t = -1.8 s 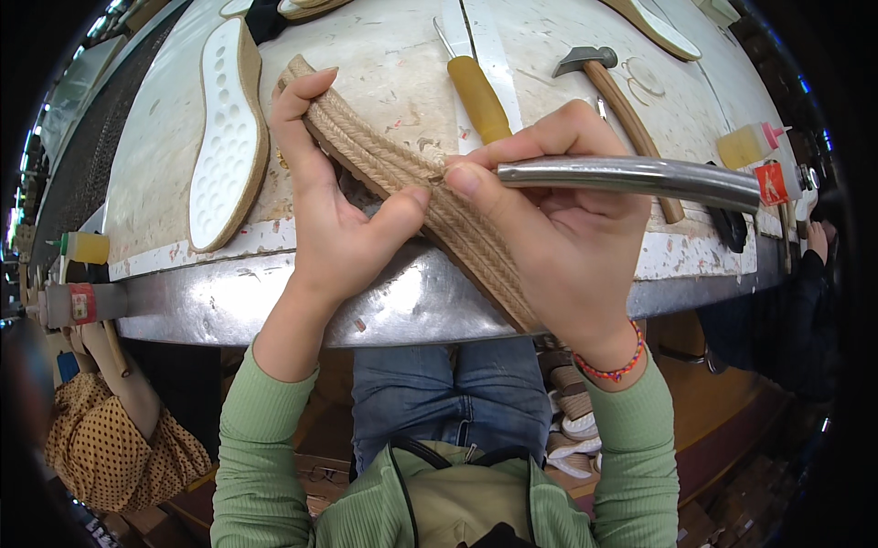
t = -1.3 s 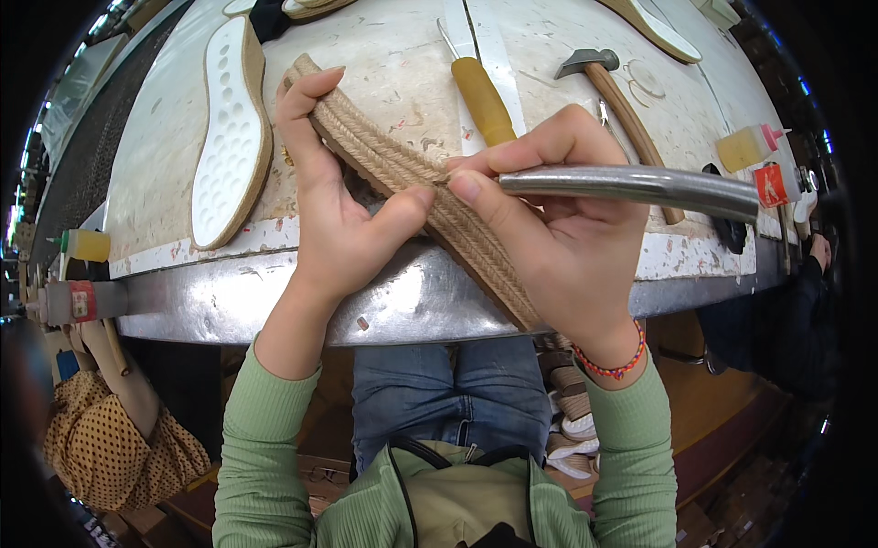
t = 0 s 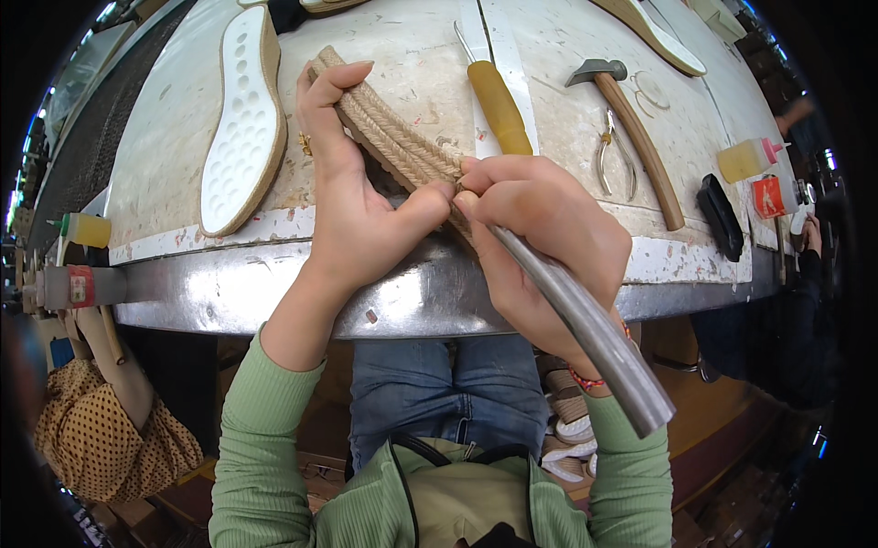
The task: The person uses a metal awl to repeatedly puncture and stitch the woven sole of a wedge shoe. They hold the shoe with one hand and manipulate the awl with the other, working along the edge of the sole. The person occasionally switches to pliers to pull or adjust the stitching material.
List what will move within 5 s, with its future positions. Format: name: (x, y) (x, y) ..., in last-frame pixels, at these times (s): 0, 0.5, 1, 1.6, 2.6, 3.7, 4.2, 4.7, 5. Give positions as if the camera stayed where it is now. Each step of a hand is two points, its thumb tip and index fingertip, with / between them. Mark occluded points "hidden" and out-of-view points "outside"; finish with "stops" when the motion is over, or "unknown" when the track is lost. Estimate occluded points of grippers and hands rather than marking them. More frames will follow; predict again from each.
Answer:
jute-wrapped wedge sole: (439, 185) (443, 188) (440, 185) (437, 184) (446, 192) (450, 193) (454, 195) stops
steel-handled awl: (562, 295) (612, 204) (605, 260) (591, 264) (616, 165) (621, 172) (611, 123) (609, 123) (599, 117)
right hand: (468, 210)/(486, 218) (485, 185)/(511, 167) (484, 197)/(507, 190) (473, 201)/(499, 198) (488, 171)/(521, 152) (496, 174)/(525, 154) (486, 157)/(523, 129) (491, 153)/(526, 129) (479, 159)/(509, 130)

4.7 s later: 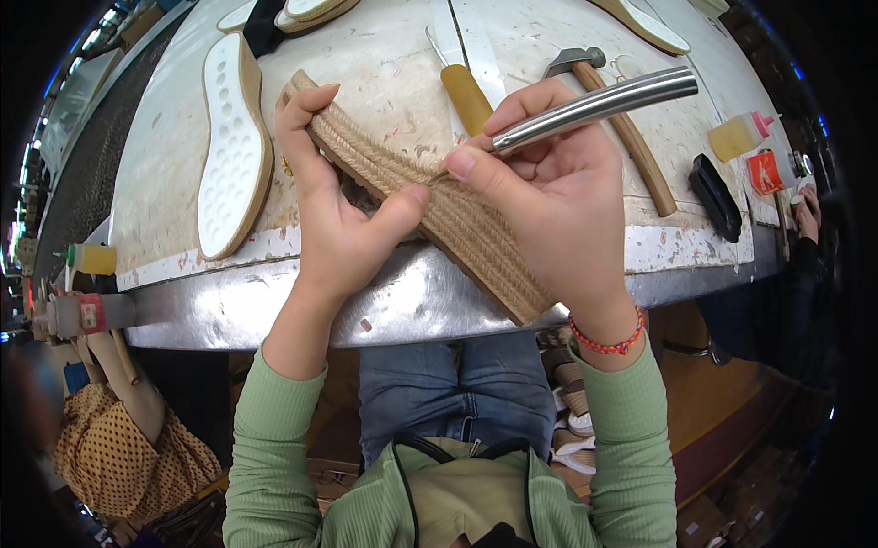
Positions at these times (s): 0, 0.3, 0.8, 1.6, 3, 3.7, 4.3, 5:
steel-handled awl: (573, 114) (562, 109) (534, 90) (535, 110) (577, 130) (297, 103) (579, 110) (574, 134)
left hand: (414, 187)/(332, 87) (419, 192)/(331, 86) (408, 188)/(336, 87) (409, 190)/(338, 85) (421, 185)/(361, 81) (381, 137)/(378, 89) (385, 129)/(363, 69) (388, 130)/(365, 68)
right hand: (457, 159)/(489, 130) (446, 166)/(472, 134) (468, 133)/(479, 108) (471, 150)/(483, 127) (477, 174)/(498, 149) (387, 149)/(346, 121) (469, 162)/(488, 128) (448, 173)/(466, 146)

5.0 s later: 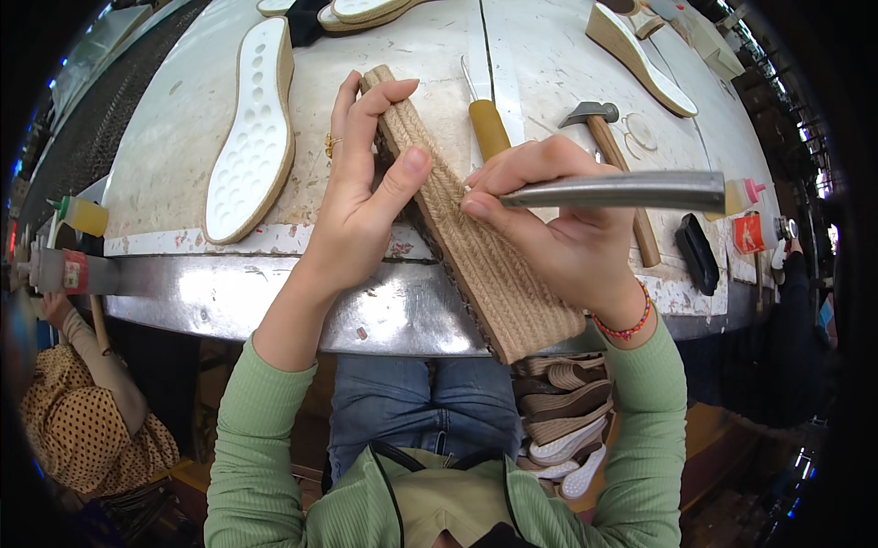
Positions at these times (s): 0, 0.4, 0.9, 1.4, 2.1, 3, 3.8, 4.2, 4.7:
steel-handled awl: (593, 192) (597, 162) (590, 170) (596, 164) (473, 94) (602, 187) (575, 154) stops
left hand: (428, 154)/(413, 88) (429, 156)/(415, 88) (429, 156)/(414, 88) (430, 157)/(415, 89) (423, 161)/(410, 99) (430, 163)/(408, 88) (435, 210)/(399, 94) (437, 211)/(403, 93) (435, 212)/(396, 94)
right hand: (475, 205)/(498, 185) (489, 193)/(512, 164) (472, 206)/(489, 179) (482, 199)/(501, 171) (444, 188)/(448, 152) (490, 202)/(518, 181) (498, 181)/(517, 156) (495, 181)/(517, 161) (494, 184)/(516, 164)

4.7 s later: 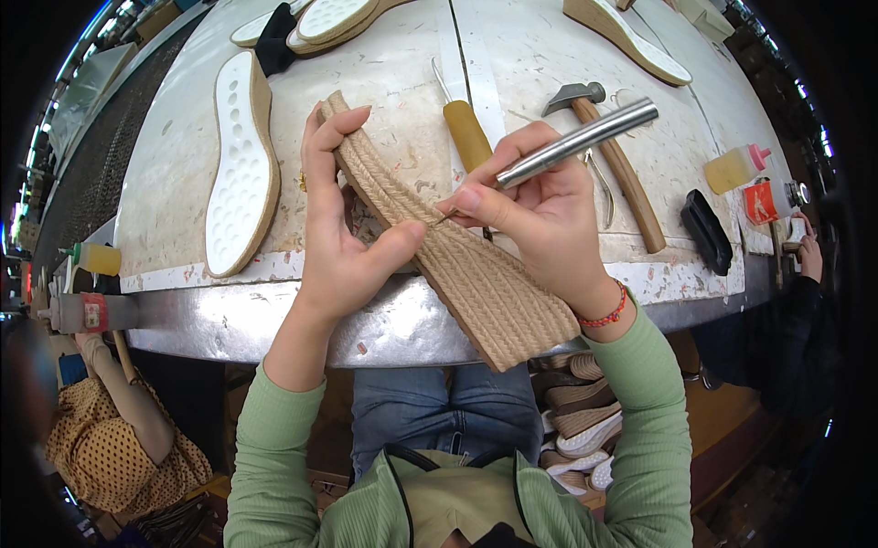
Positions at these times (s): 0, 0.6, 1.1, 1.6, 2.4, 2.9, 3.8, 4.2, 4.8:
steel-handled awl: (554, 152) (550, 151) (548, 151) (575, 172) (574, 178) (542, 145) (556, 152) (561, 158) (545, 143)
left hand: (414, 227)/(360, 114) (414, 228)/(356, 110) (415, 226)/(357, 110) (417, 219)/(366, 110) (415, 221)/(364, 112) (421, 214)/(367, 109) (424, 210)/(369, 105) (427, 213)/(376, 110) (423, 233)/(390, 128)
right hand: (467, 192)/(489, 167) (473, 184)/(491, 160) (469, 186)/(491, 162) (475, 198)/(504, 175) (469, 207)/(502, 188) (478, 176)/(494, 155) (475, 187)/(493, 163) (466, 203)/(486, 176) (467, 187)/(485, 164)

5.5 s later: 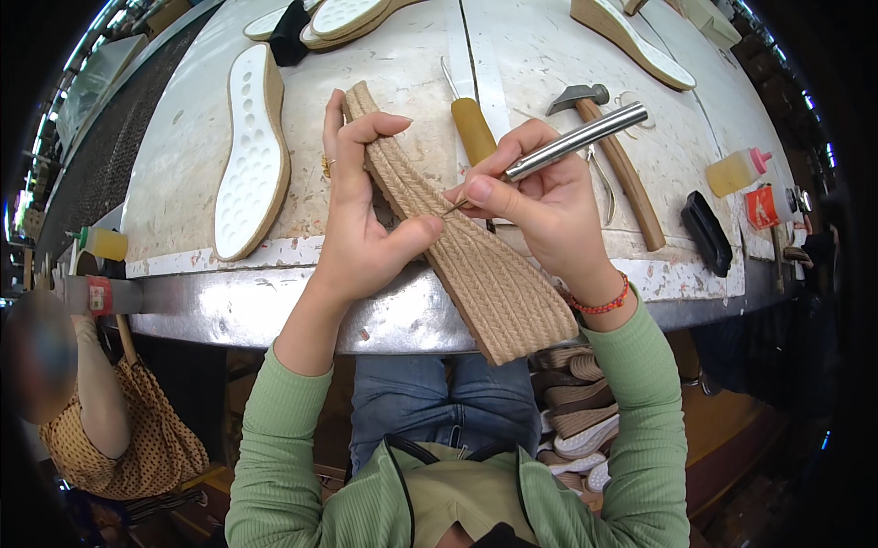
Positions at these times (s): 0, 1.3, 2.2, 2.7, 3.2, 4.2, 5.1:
jute-wrapped wedge sole: (447, 233) (446, 234) (443, 235) (426, 236) (428, 238) (422, 242) hidden
steel-handled awl: (556, 149) (581, 185) (543, 121) (515, 147) stops
small metal pliers: (598, 173) (598, 173) (589, 170) (586, 169) (667, 178) (473, 280) (471, 276)
left hand: (428, 220)/(400, 127) (423, 217)/(402, 129) (417, 218)/(391, 131) (392, 214)/(360, 137) stops
right hand: (475, 184)/(489, 165) (467, 209)/(487, 188) (528, 184)/(538, 152) (576, 186)/(596, 191) (696, 199)/(680, 220) (460, 242)/(472, 287) (459, 239)/(477, 286)

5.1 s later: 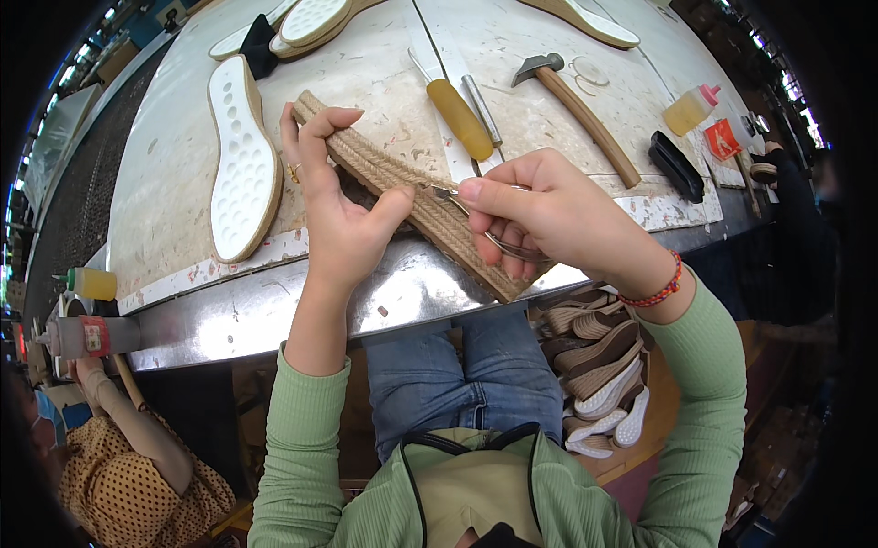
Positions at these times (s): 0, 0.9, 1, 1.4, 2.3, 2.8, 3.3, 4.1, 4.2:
small metal pliers: (480, 219) (491, 224) (481, 225) (472, 223) (473, 216) (473, 215) (467, 209) (564, 145) (563, 145)
right hand: (462, 189)/(484, 233) (488, 193)/(498, 238) (479, 192)/(489, 236) (459, 190)/(477, 236) (462, 191)/(481, 229) (471, 191)/(491, 228) (470, 172)/(490, 222) (557, 150)/(572, 152) (556, 151)/(571, 150)

